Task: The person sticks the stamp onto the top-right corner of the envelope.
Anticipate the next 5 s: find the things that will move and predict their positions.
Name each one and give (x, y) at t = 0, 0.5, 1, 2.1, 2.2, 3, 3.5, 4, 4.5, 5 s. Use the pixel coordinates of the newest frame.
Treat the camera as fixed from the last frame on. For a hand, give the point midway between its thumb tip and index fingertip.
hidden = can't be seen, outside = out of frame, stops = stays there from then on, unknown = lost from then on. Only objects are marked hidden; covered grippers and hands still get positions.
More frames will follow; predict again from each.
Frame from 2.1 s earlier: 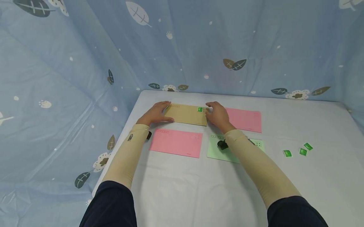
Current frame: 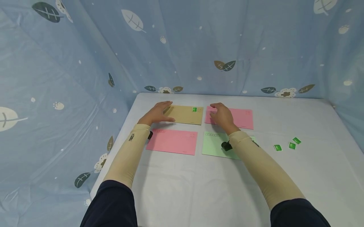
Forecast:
left hand: (171, 111) (174, 111) (176, 111) (181, 110) unknown
right hand: (210, 109) (214, 109) (216, 110) (221, 111) (222, 111) (226, 112) (230, 113) (233, 113) (236, 114) (240, 115)

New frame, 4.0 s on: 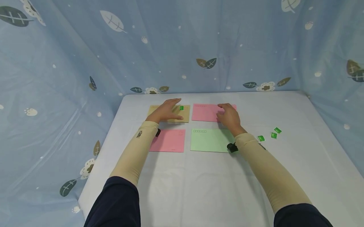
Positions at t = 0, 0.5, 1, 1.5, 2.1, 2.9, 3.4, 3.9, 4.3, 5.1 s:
right hand: (217, 109) (220, 109) (224, 110) (228, 110) (231, 111) (237, 112) (240, 112) (246, 114) (249, 116) (258, 120)

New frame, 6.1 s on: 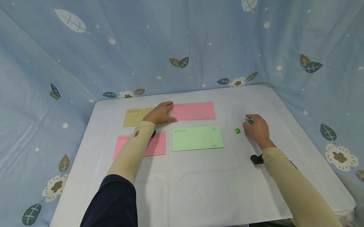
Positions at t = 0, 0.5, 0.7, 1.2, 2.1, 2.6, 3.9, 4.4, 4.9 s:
green postage stamp: (249, 127) (249, 127) (249, 127) (249, 127) (249, 126) (248, 125) (246, 123) (243, 120) (241, 118)

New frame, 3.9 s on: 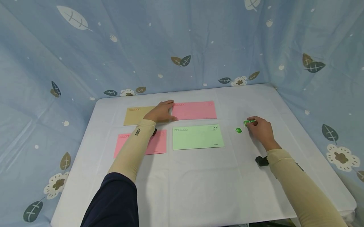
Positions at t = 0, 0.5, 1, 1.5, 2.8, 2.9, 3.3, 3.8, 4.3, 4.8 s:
green postage stamp: (247, 122) (244, 120) (242, 118) (239, 116) (234, 113) (233, 113) (230, 111) (226, 110) (223, 109) (222, 109)
right hand: (248, 122) (246, 119) (244, 117) (242, 116) (235, 112) (234, 111) (232, 110) (227, 109) (225, 108) (223, 107)

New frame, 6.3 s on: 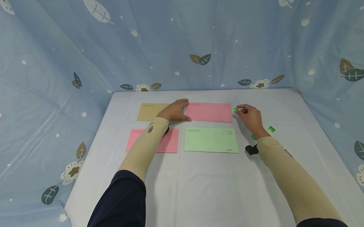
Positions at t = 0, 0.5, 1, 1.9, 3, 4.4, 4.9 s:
green postage stamp: (235, 110) (234, 109) (233, 110) (228, 109) (226, 109) (222, 107) (222, 108)
right hand: (238, 109) (236, 108) (234, 108) (230, 108) (228, 108) (224, 106) (223, 106)

